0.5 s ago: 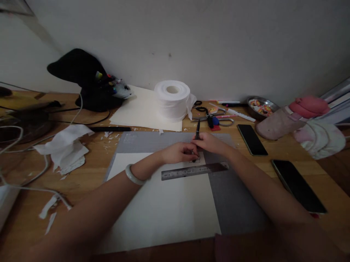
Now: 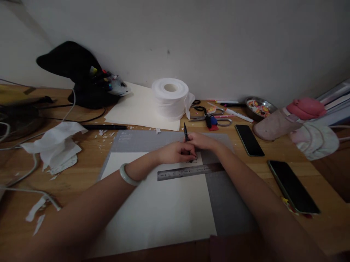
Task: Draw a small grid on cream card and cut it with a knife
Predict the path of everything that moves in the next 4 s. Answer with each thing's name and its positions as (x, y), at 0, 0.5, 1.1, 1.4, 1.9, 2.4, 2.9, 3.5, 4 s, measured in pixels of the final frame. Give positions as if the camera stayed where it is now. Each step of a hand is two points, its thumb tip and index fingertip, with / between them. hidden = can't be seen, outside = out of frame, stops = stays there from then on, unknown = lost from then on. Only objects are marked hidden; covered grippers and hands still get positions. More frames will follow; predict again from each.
black pen: (186, 138) (187, 138) (187, 139) (187, 138) (187, 138) (187, 138) (187, 138) (187, 138) (194, 128)
right hand: (186, 146)/(184, 150) (189, 149)/(189, 150) (190, 148)/(188, 150) (188, 147)/(185, 150) (189, 148)/(186, 151) (191, 150)/(191, 150) (190, 150)/(186, 151) (189, 148)/(187, 151) (188, 130)/(191, 133)

